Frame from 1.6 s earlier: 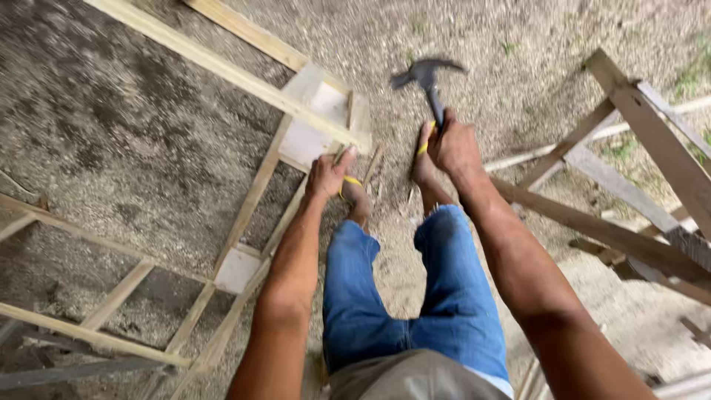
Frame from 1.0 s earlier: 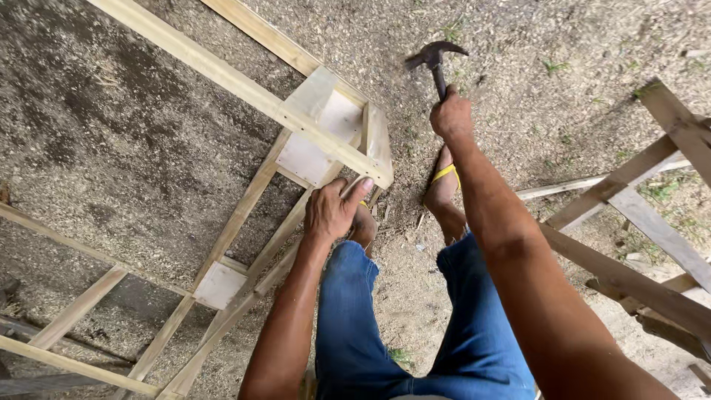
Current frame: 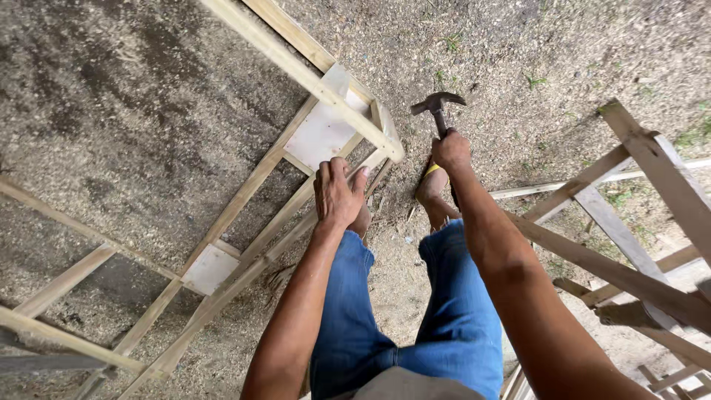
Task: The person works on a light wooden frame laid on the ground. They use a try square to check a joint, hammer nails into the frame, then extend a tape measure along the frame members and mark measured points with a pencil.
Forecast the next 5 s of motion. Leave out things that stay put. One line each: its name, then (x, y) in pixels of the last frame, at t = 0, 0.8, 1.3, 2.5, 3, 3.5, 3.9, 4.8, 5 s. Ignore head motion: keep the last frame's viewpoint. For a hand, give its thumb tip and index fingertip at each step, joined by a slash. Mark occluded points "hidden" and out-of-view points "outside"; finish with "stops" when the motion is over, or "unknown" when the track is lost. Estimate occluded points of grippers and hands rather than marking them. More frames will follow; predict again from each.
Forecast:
black claw hammer: (442, 129) (356, 380) (464, 277) (480, 128) (475, 127) (444, 154) (410, 173) outside outside
left hand: (378, 156)/(351, 152) (265, 396)/(261, 384) (358, 328)/(328, 319) (377, 153)/(363, 137) (386, 159)/(362, 138) (384, 151)/(356, 125) (343, 210)/(298, 181) outside outside
right hand: (420, 123)/(441, 118) outside/(317, 392) (425, 279)/(442, 267) (456, 132)/(457, 116) (449, 128)/(456, 113) (424, 160)/(430, 136) (372, 190)/(388, 153) outside outside

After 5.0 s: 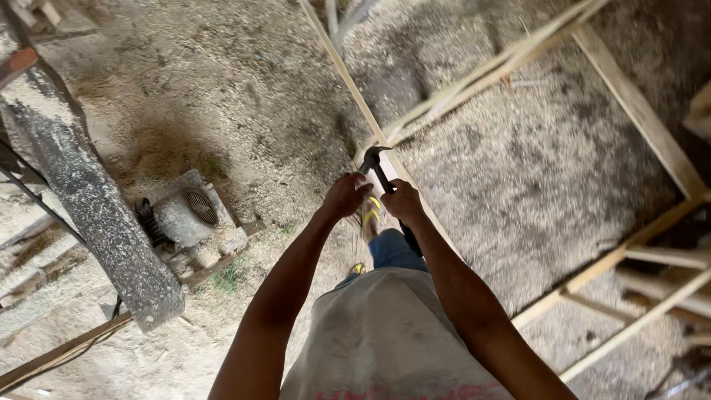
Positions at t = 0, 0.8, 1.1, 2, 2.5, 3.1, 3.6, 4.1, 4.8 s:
black claw hammer: (388, 187) outside outside outside stops
green and orange tape measure with yellow blade: hidden hidden hidden outside outside outside (230, 3) (288, 83) (349, 158)
orange pencil: hidden hidden hidden outside outside outside (248, 47) (270, 214) (372, 243)
left hand: (375, 183)/(366, 177) outside outside outside outside outside (235, 9)/(254, 15) (286, 106)/(288, 106) (351, 178)/(351, 167)
right hand: (379, 190)/(384, 182) outside outside outside outside outside (248, 23)/(250, 33) (284, 199)/(286, 194) (389, 224)/(383, 223)

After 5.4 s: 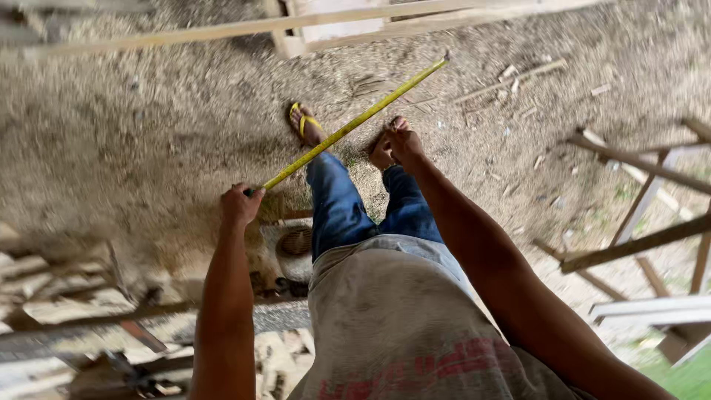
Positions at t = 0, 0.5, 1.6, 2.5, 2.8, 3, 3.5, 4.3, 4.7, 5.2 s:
green and orange tape measure with yellow blade: (250, 193) (196, 226) hidden (299, 28) (289, 26) (288, 28) (295, 27) (301, 33) (296, 29) (292, 31)
orange pencil: (392, 128) (370, 103) hidden (411, 17) (448, 18) (455, 16) hidden hidden (388, 20) hidden
left hand: (267, 183)/(252, 186) (202, 212)/(197, 227) (321, 17)/(312, 7) (311, 27)/(303, 7) (304, 26)/(294, 1) (308, 33)/(292, 23) (312, 29)/(303, 6) (318, 23)/(319, 4) (312, 21)/outside (301, 19)/outside
right hand: (376, 110)/(378, 127) (351, 100)/(362, 110) outside (404, 1)/(403, 3) (438, 3)/(433, 8) (448, 5)/(444, 8) (454, 2)/(448, 4) (461, 2)/(456, 2) outside/(390, 3) (322, 18)/(328, 19)

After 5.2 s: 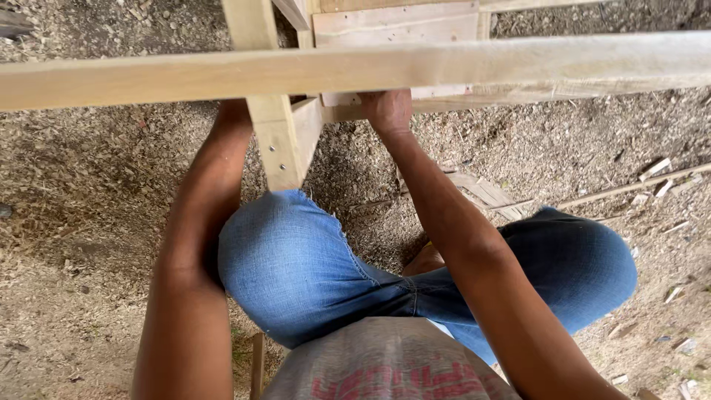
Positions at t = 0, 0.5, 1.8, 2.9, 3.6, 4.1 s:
left hand: (312, 67)/(298, 29) (310, 81)/(286, 73) (308, 92)/(291, 86) (310, 91)/(292, 83) (311, 91)/(290, 80) (311, 98)/(289, 80)
right hand: (351, 66)/(360, 70) (350, 61)/(346, 51) (359, 68)/(344, 70) (341, 80)/(338, 71) (335, 84)/(338, 69) (333, 92)/(341, 72)

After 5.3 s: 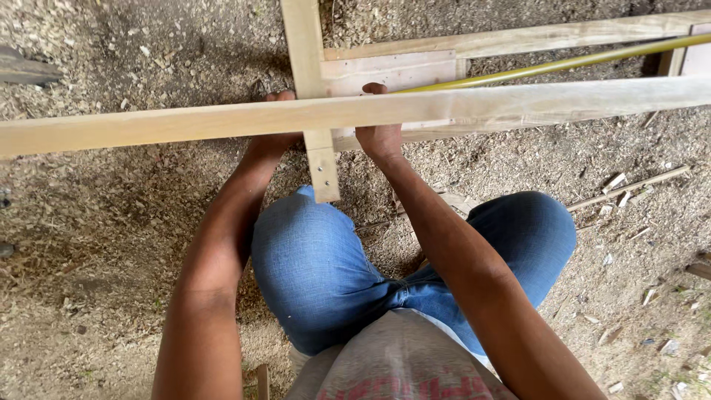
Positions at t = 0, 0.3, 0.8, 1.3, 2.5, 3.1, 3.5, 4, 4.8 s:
green and orange tape measure with yellow blade: (287, 100) (281, 120) (233, 171) (503, 140) outside outside outside (706, 55) (475, 43)
orange pencil: hidden hidden hidden hidden hidden hidden outside outside (567, 116)
left hand: (318, 103)/(297, 96) (308, 107)/(285, 96) (254, 166)/(242, 170) (582, 195)/(489, 112) outside outside outside outside/(698, 70) (471, 44)/(438, 43)
right hand: (350, 101)/(361, 79) (353, 98)/(364, 92) (361, 141)/(367, 148) (502, 146)/(533, 102) outside outside outside outside (539, 98)/(546, 83)

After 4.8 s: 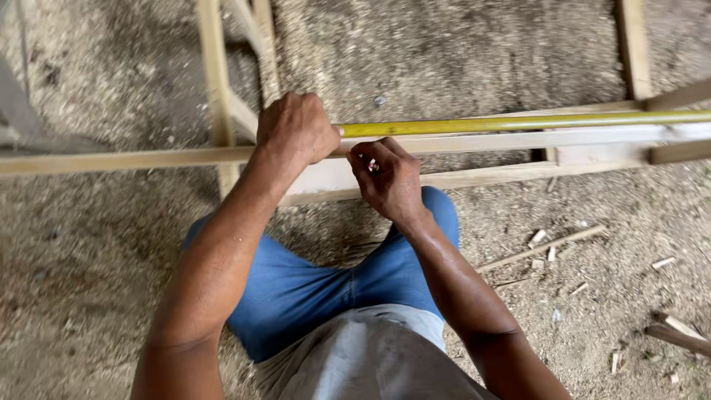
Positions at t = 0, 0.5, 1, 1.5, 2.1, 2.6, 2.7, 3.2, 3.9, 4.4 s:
green and orange tape measure with yellow blade: (331, 131) (222, 145) (219, 166) (209, 170) (201, 168) (217, 163) (220, 164) (220, 165) (234, 166) (232, 171)
orange pencil: (372, 166) hidden hidden hidden hidden (291, 163) (293, 153) (265, 153) (278, 162) (268, 175)
left hand: (326, 131)/(311, 131) (219, 144)/(210, 147) (216, 161)/(210, 159) (231, 168)/(212, 164) (225, 165)/(208, 158) (218, 162)/(204, 166) (215, 165)/(205, 168) (215, 164)/(210, 166) (211, 167)/(208, 168) (208, 169)/(207, 171)
right hand: (350, 155)/(355, 148) (260, 170)/(267, 145) (262, 187)/(267, 169) (294, 165)/(293, 151) (296, 163)/(295, 151) (293, 135)/(289, 137) (304, 129)/(287, 137) (257, 167)/(249, 145) (271, 159)/(262, 148) (262, 191)/(251, 158)

